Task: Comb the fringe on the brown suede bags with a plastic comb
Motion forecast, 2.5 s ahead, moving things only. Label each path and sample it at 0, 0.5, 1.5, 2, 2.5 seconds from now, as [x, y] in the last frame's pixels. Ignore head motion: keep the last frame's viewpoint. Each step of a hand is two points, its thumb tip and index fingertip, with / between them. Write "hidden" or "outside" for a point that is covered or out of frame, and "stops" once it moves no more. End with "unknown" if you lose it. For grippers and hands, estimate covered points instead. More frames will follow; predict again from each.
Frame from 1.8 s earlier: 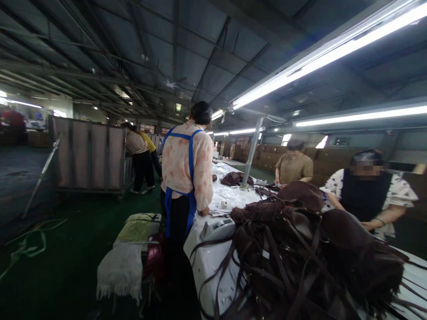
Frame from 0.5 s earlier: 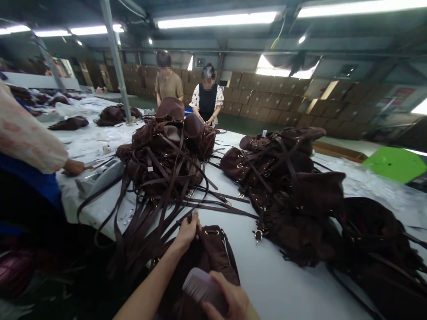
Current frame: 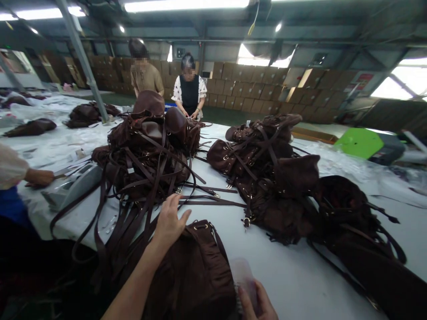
pale translucent plastic comb: [225, 284] [253, 285] [237, 276] [205, 254] hidden
brown suede fringed bag: [190, 276] [192, 279] [193, 291] [184, 279] [192, 286]
left hand: [190, 211]/[186, 197] [234, 303]/[225, 253] [222, 236]/[223, 241] [255, 261]/[255, 262] [230, 215]/[231, 203]

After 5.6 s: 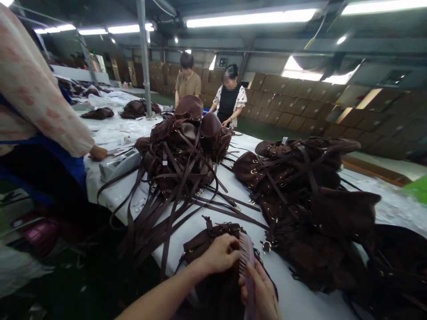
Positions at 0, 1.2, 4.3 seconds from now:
pale translucent plastic comb: [247, 265] [240, 272] [219, 252]
right hand: [247, 257]/[244, 249] [243, 276]/[245, 261] [221, 250]/[221, 242]

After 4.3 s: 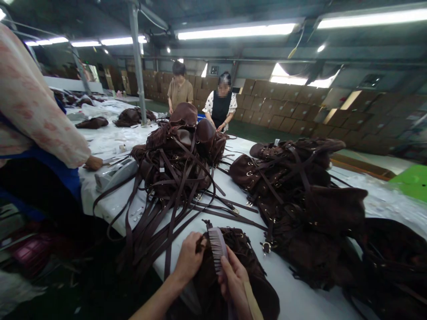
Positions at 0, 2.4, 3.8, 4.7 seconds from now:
pale translucent plastic comb: [220, 253] [241, 245] hidden outside
brown suede fringed bag: [228, 276] [220, 276] [306, 259] [316, 318]
left hand: [204, 240]/[206, 244] [204, 224]/[205, 217] [384, 216]/[355, 219] [353, 227]/[334, 237]
right hand: [222, 250]/[221, 244] [246, 250]/[243, 238] unknown

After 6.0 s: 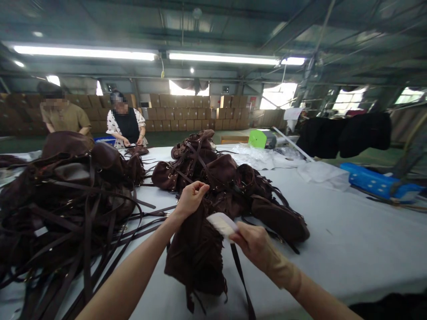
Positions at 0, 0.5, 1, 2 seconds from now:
pale translucent plastic comb: [223, 225] [212, 230] [199, 235] [240, 248]
brown suede fringed bag: [195, 252] [182, 242] [188, 252] [183, 243]
left hand: [208, 185]/[206, 191] [187, 179]/[186, 187] [203, 182]/[201, 188] [197, 182]/[195, 185]

